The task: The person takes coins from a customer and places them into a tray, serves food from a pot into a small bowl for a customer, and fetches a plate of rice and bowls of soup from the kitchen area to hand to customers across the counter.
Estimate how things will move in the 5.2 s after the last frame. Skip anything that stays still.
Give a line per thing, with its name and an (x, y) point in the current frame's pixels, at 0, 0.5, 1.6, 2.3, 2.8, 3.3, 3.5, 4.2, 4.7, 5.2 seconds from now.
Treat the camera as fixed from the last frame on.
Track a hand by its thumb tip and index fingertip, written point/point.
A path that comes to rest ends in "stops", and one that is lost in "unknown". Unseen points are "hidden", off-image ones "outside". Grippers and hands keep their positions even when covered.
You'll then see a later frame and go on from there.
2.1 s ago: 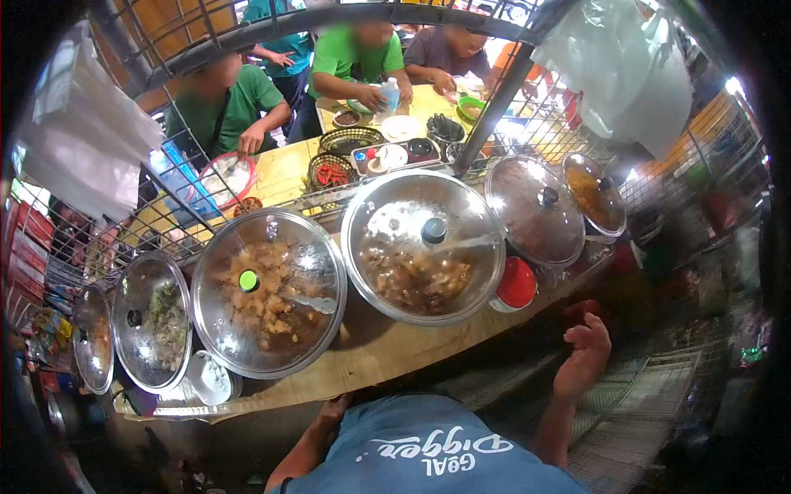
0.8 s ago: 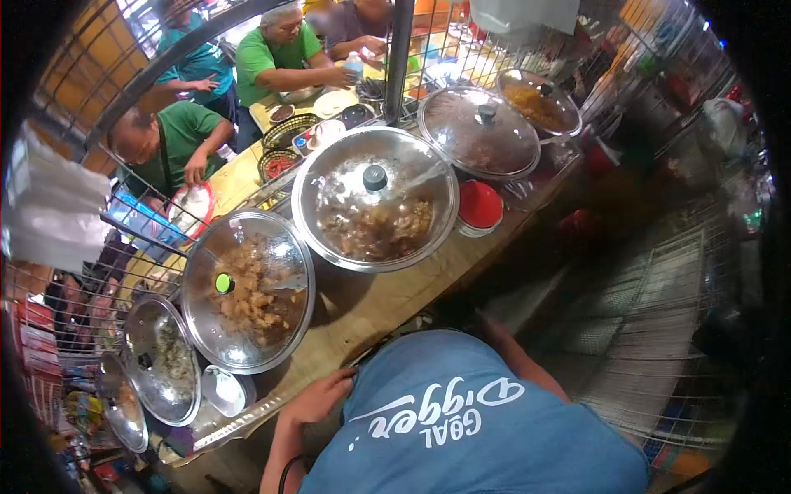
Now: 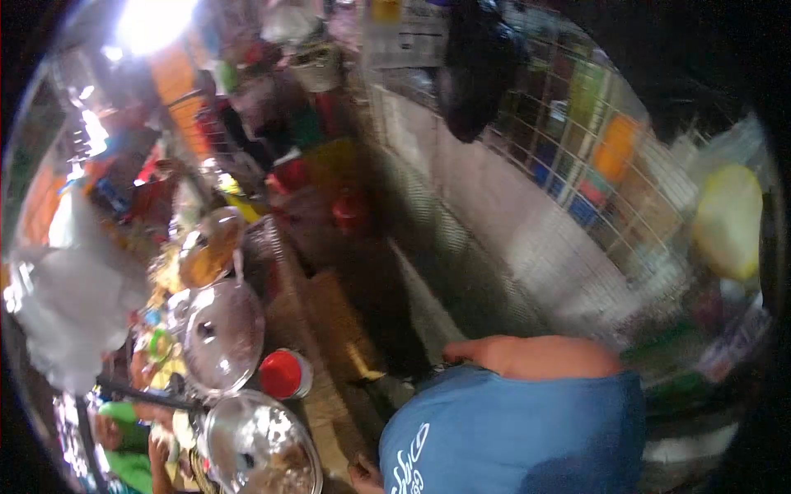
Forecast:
left hand: (362, 455)/(357, 452) (364, 444)/(357, 441) (365, 449)/(352, 447) (370, 461)/(354, 461) outside outside outside outside outside (370, 448)/(348, 446)
right hand: (443, 363)/(445, 360) (452, 363)/(449, 362) (450, 370)/(448, 366) (422, 353)/(420, 349) (291, 338)/(289, 320) (294, 338)/(291, 321) (293, 339)/(291, 321) (299, 316)/(292, 303) (429, 330)/(427, 326) (393, 347)/(393, 343)

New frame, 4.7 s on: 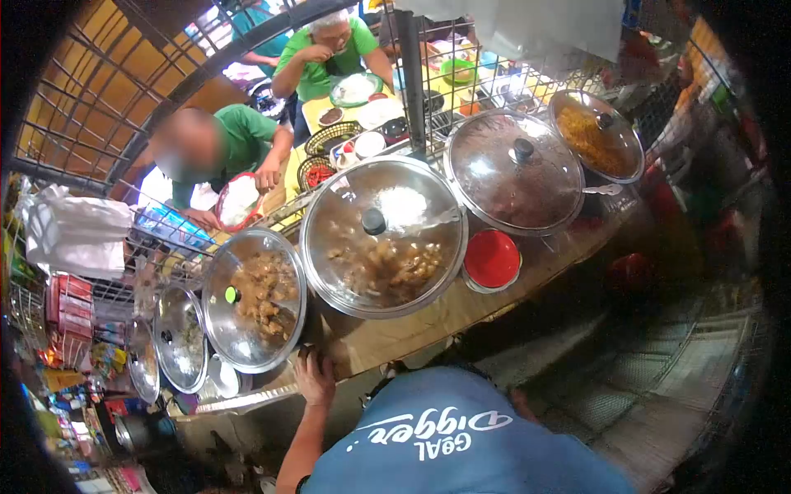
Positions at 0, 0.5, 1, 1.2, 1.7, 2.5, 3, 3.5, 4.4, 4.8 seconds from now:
left hand: (325, 361)/(313, 348) (396, 372)/(398, 349) (446, 383)/(459, 366) (437, 379)/(450, 362) (348, 390)/(345, 380) (315, 394)/(306, 379) (325, 386)/(311, 366) stops
right hand: (511, 383)/(516, 379) (506, 377)/(509, 371) (459, 439)/(459, 440) (473, 433)/(476, 431) (497, 376)/(503, 370) (391, 360)/(396, 340) (390, 363)/(403, 344) stops

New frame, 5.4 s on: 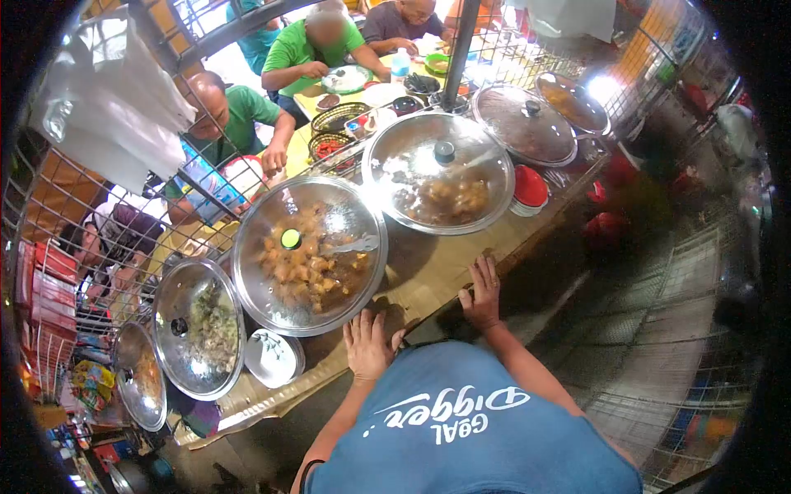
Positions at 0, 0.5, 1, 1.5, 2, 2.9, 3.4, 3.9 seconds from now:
left hand: (401, 331)/(379, 314) (401, 332)/(379, 314) (400, 333)/(381, 316) (395, 327)/(371, 311) (390, 319)/(360, 310) (440, 300)/(434, 289) (664, 272)/(662, 225) (649, 282)/(689, 245)
right hand: (462, 290)/(471, 265) (461, 289)/(472, 264) (461, 289)/(473, 264) (495, 296)/(497, 272) (530, 337)/(527, 338) (527, 308)/(529, 307) (525, 318)/(526, 321) (510, 359)/(510, 356)

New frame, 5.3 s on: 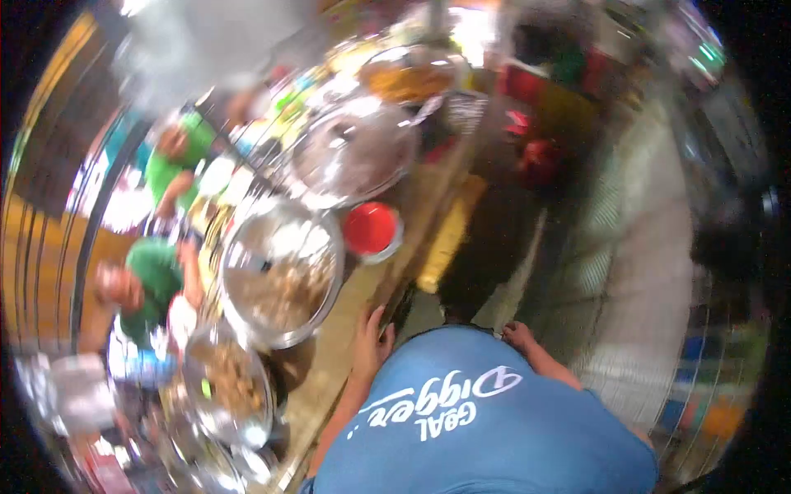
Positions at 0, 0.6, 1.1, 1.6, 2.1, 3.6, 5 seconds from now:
left hand: (390, 326)/(379, 306) (339, 367)/(321, 361) (332, 357)/(313, 354) (329, 361)/(309, 363) (335, 357)/(317, 354) stops
right hand: (500, 330)/(504, 328) (428, 176)/(427, 166) (413, 183)/(415, 170) (393, 192)/(393, 174) (415, 182)/(418, 167) stops

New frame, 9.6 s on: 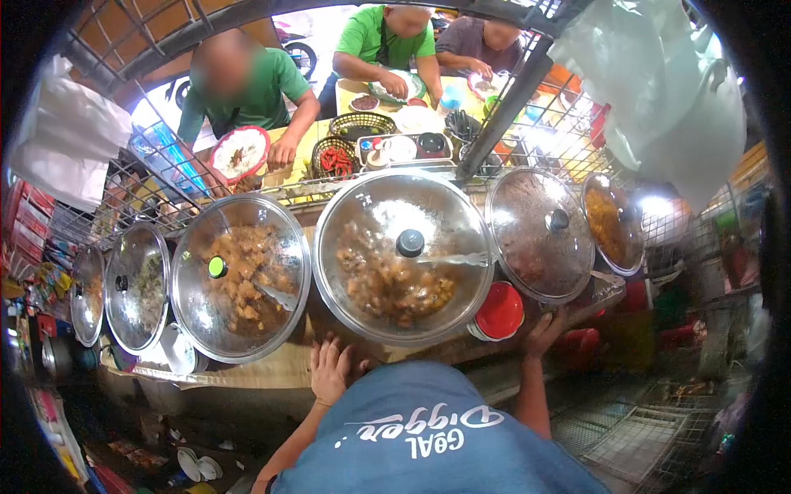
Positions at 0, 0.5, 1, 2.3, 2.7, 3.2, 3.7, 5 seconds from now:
left hand: (362, 362)/(349, 347) (363, 362)/(351, 345) (352, 364)/(348, 347) (361, 361)/(348, 344) (358, 361)/(343, 339) (358, 360)/(348, 342) (356, 362)/(348, 339) (388, 362)/(381, 338)
right hand: (548, 314)/(560, 304) (549, 314)/(561, 303) (549, 313)/(561, 303) (548, 310)/(562, 300) (551, 314)/(564, 306) (553, 316)/(566, 305) (552, 315)/(567, 304) (658, 348)/(677, 352)

